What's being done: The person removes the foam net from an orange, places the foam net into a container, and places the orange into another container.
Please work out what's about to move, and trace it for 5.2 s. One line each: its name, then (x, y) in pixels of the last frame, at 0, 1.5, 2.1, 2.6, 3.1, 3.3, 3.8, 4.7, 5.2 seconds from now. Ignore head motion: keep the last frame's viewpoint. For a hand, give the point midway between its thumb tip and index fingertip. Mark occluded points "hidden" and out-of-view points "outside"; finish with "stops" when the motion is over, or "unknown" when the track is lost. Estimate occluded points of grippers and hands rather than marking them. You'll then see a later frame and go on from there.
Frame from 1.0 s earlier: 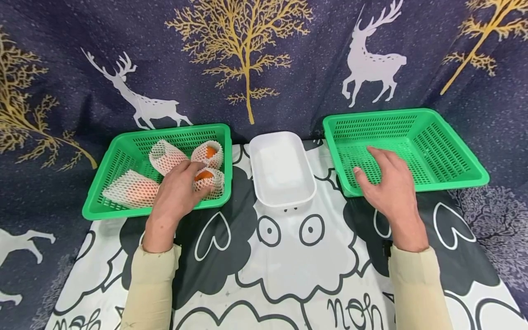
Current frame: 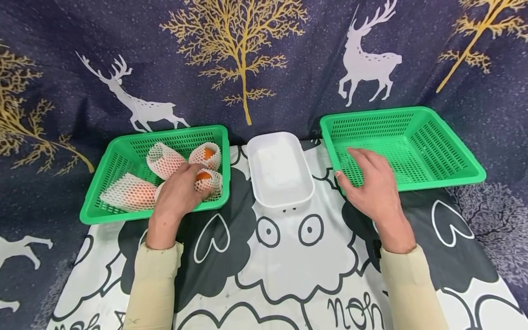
orange: (204, 181) (204, 181) (202, 177) (201, 174) (203, 173) (209, 173) (229, 177) (249, 186) (260, 194)
white foam net: (208, 183) (208, 183) (206, 178) (204, 177) (205, 175) (210, 175) (224, 179) (241, 187) (253, 194)
left hand: (205, 178) (208, 179) (204, 174) (205, 171) (207, 166) (211, 166) (228, 174) (243, 185) (253, 193)
right hand: (344, 161) (326, 167) (324, 169) (324, 170) (324, 171) (324, 171) (322, 175) (302, 191) (290, 199)

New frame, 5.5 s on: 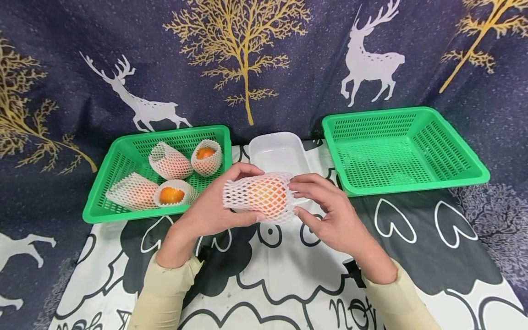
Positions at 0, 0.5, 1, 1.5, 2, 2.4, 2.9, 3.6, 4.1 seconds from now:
orange: (266, 197) (273, 201) (284, 206) (289, 204) (291, 202) (294, 201) (299, 200) (309, 194) (323, 185)
white foam net: (259, 197) (265, 202) (273, 206) (275, 204) (276, 202) (277, 199) (278, 196) (278, 190) (276, 186)
left hand: (260, 195) (269, 200) (278, 205) (279, 203) (278, 201) (276, 198) (272, 197) (270, 193) (268, 190)
right hand: (290, 201) (286, 206) (282, 209) (288, 209) (292, 207) (293, 206) (299, 204) (305, 195) (318, 186)

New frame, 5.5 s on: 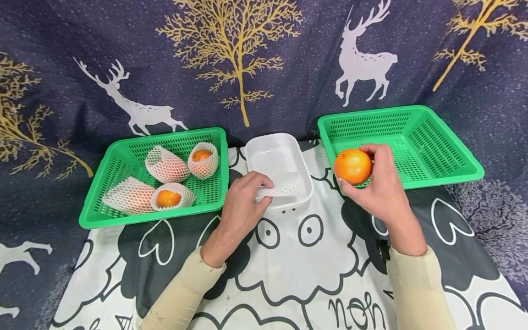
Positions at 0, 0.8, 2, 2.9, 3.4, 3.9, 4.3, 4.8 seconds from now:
white foam net: (279, 189) (285, 193) (286, 198) (286, 196) (285, 193) (281, 192) stops
left hand: (269, 190) (271, 195) (276, 201) (280, 203) (281, 200) (279, 198) (278, 196) (277, 194)

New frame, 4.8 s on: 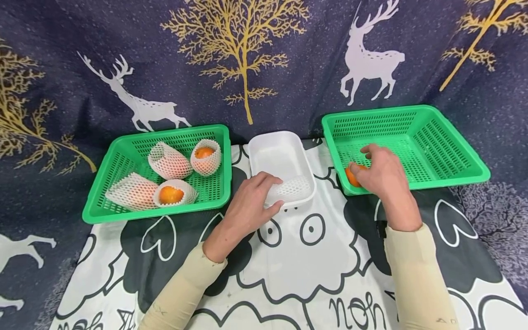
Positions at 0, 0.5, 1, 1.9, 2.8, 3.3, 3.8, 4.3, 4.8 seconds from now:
white foam net: (175, 193) (175, 193) (175, 193) (175, 193) (175, 193) (175, 193) (175, 193) (186, 190) (185, 190)
left hand: (280, 193) (278, 191) (272, 190) (242, 179) (202, 171) (191, 177) (186, 180) (181, 179) (181, 186)
right hand: (357, 157) (346, 153) (322, 159) (291, 173) (254, 185) (238, 193) (226, 199) (216, 203) (217, 204)

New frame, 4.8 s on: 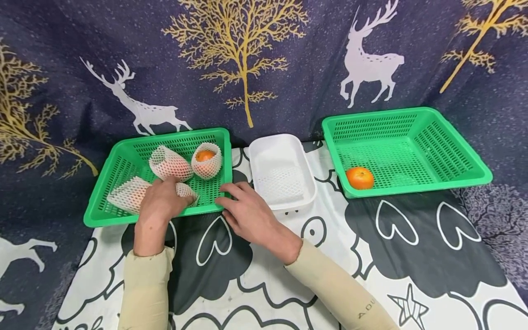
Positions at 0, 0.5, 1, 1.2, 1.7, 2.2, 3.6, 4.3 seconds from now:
orange: (175, 194) (176, 193) (178, 192) (179, 191) (177, 190) (176, 191) (183, 185) (191, 182)
left hand: (182, 189) (183, 188) (182, 188) (182, 187) (180, 186) (180, 186) (187, 178) (188, 173)

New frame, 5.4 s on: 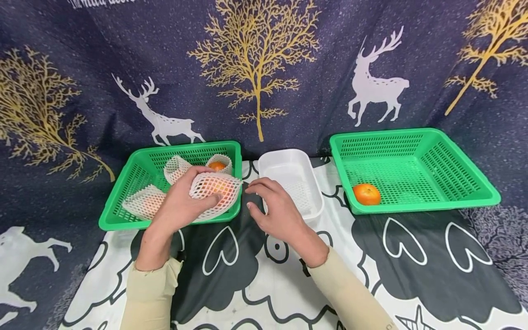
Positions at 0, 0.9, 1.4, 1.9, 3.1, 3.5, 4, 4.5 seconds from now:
orange: (217, 192) (228, 196) (234, 200) (240, 204) (253, 207) (255, 204) (260, 202) (262, 200)
white foam net: (216, 193) (227, 197) (231, 202) (234, 205) (244, 207) (244, 206) (249, 204) (249, 200)
left hand: (215, 183) (228, 190) (234, 195) (237, 197) (245, 197) (246, 196) (248, 197) (244, 194)
right hand: (246, 198) (255, 196) (257, 195) (259, 204) (251, 211) (252, 210) (258, 205) (262, 202)

